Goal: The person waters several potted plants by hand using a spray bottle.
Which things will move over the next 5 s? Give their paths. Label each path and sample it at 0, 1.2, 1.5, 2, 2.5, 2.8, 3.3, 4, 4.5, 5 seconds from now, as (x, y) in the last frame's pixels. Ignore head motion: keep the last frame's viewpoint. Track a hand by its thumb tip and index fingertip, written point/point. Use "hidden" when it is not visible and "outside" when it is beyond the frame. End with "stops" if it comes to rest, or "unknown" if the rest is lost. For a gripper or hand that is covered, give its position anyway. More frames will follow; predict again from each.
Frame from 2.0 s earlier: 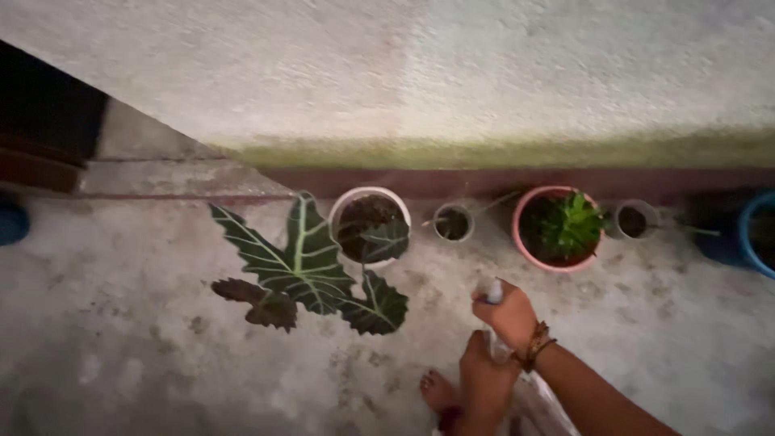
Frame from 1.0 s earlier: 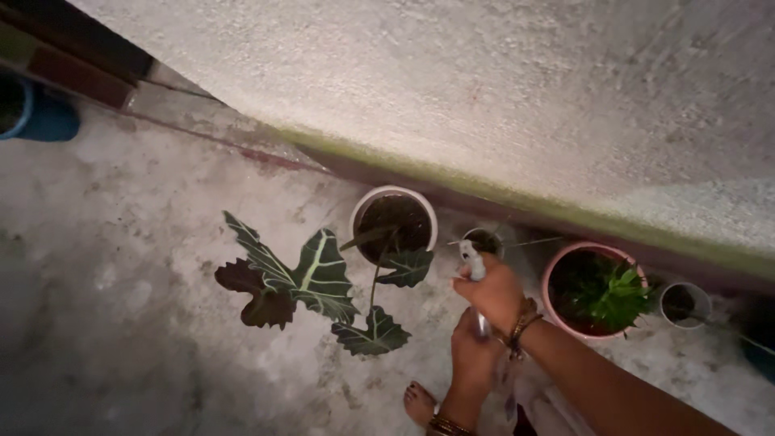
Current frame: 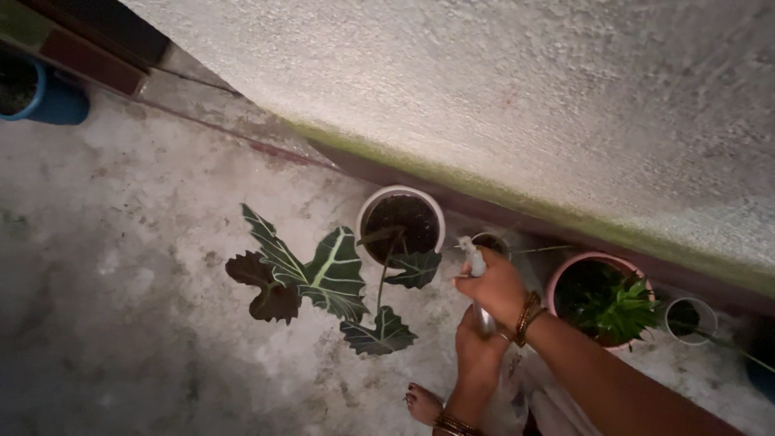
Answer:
clear plastic spray bottle: (483, 300) (482, 300) (480, 302) (483, 309) (493, 316) (496, 319) (499, 318) (492, 313) (498, 320) (500, 336)
left hand: (514, 325)/(500, 298) (505, 326)/(492, 306) (506, 328)/(494, 301) (506, 336)/(497, 310) (516, 347)/(505, 323) (516, 355)/(503, 335) (520, 350)/(508, 332) (516, 344)/(506, 318) (524, 348)/(506, 321) (522, 363)/(511, 349)
right hand: (455, 281)/(467, 271) (453, 277)/(464, 272) (448, 279)/(467, 258) (456, 286)/(468, 275) (465, 293)/(477, 285) (473, 297)/(483, 298) (477, 296)/(486, 294) (462, 291)/(473, 278) (470, 298)/(492, 271) (475, 311)/(490, 297)

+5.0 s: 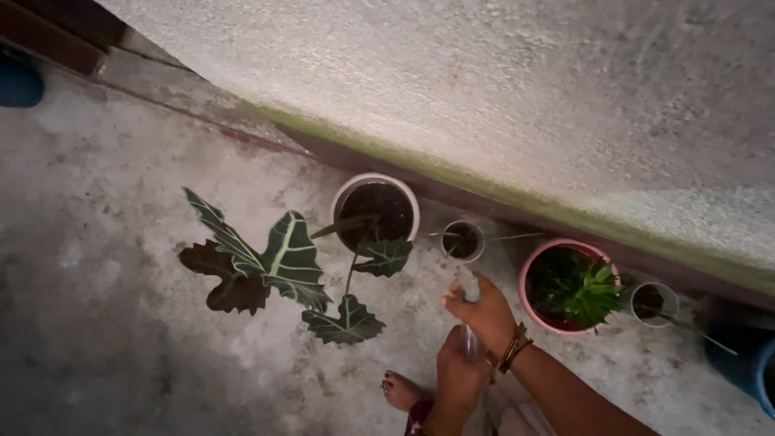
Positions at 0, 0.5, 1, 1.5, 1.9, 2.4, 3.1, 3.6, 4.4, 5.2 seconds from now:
clear plastic spray bottle: (471, 325) (479, 352) (481, 363) (502, 338) (501, 349) (466, 342) (453, 343) (454, 337) (464, 337) (467, 392)
left hand: (491, 351)/(481, 337) (506, 370)/(472, 330) (516, 386)/(468, 336) (477, 366)/(482, 312) (413, 288)/(394, 234) (371, 265)/(342, 218) (370, 266)/(345, 220) (377, 269)/(350, 223) (443, 323)/(434, 294) (477, 402)/(486, 365)
right hand: (446, 300)/(462, 286) (449, 332)/(465, 299) (452, 343)/(472, 304) (470, 305)/(479, 281) (465, 333)/(474, 303) (438, 330)/(448, 304) (423, 333)/(428, 311) (419, 328)/(431, 304) (436, 312)/(449, 286) (436, 381)/(441, 363)

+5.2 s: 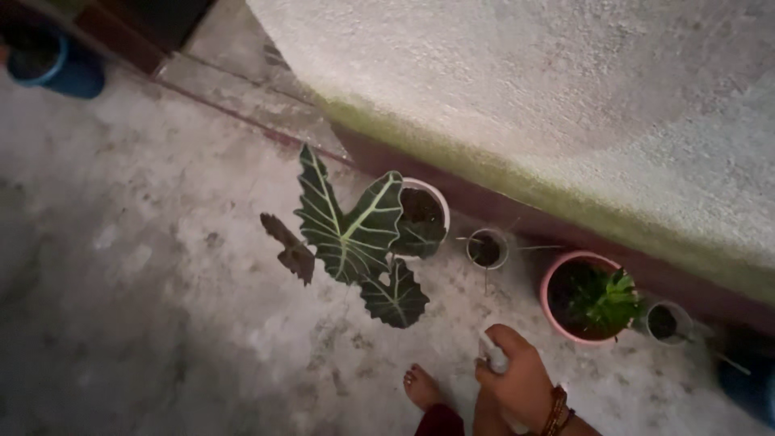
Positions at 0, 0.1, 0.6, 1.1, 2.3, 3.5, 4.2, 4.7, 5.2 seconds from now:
clear plastic spray bottle: (505, 381) (513, 381) (564, 387) (573, 399) outside outside outside outside outside
left hand: (512, 394)/(521, 361) (519, 398)/(526, 364) (584, 420)/(581, 378) (593, 418)/(569, 374) outside/(510, 417) outside/(500, 425) outside/(500, 427) outside/(505, 431) outside
right hand: (479, 364)/(483, 349) (485, 356)/(495, 330) (538, 366)/(542, 339) (548, 380)/(552, 362) (485, 429)/(498, 420) outside/(486, 430) outside outside outside

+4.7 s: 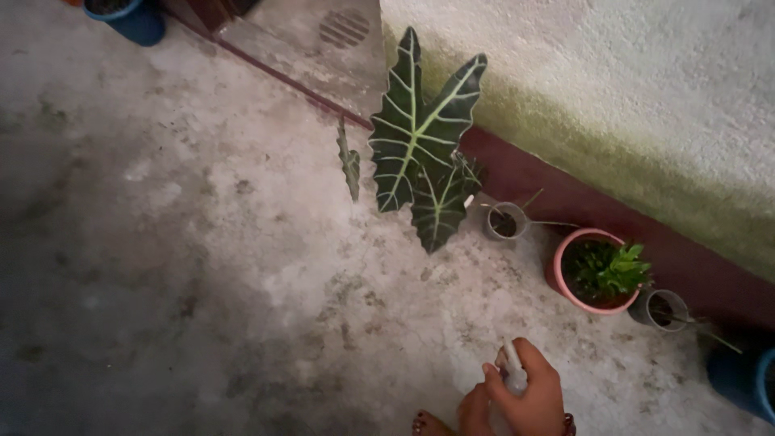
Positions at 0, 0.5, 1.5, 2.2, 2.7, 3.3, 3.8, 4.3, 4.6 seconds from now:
clear plastic spray bottle: (511, 390) (528, 398) (526, 398) (529, 401) (557, 379) (484, 323) (426, 370) (419, 370) (426, 352)
left hand: (517, 394)/(503, 373) (529, 402)/(512, 381) (534, 402)/(515, 382) (538, 393)/(514, 370) (579, 414)/(546, 381) (506, 276)/(442, 239) (462, 281)/(432, 284) (460, 276)/(429, 281) (470, 274)/(430, 277)
right hand: (487, 368)/(502, 366) (506, 382)/(520, 380) (506, 394)/(513, 373) (506, 392)/(513, 382) (536, 351)/(544, 312) (462, 407)/(501, 293) outside/(461, 357) outside/(458, 349) outside/(457, 344)

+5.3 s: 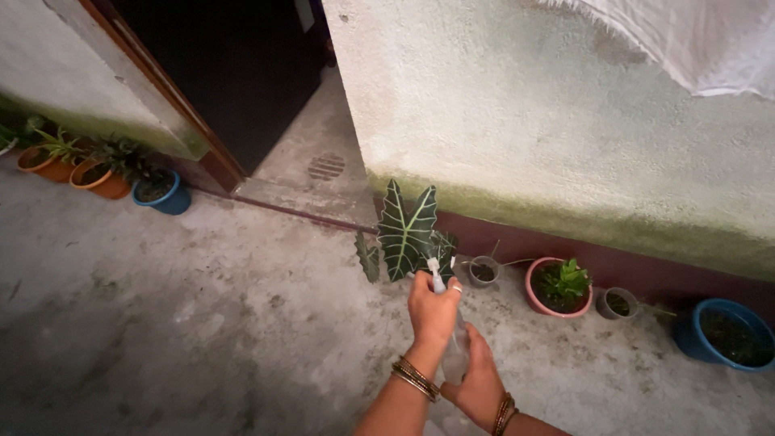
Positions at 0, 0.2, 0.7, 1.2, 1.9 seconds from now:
left hand: (455, 280)/(440, 288) (457, 279)/(445, 287) (461, 269)/(447, 279) (472, 266)/(455, 275) (472, 274)/(455, 284)
right hand: (443, 387)/(468, 321) (449, 380)/(471, 316) (451, 372)/(473, 308) (455, 369)/(480, 307) (454, 376)/(478, 314)

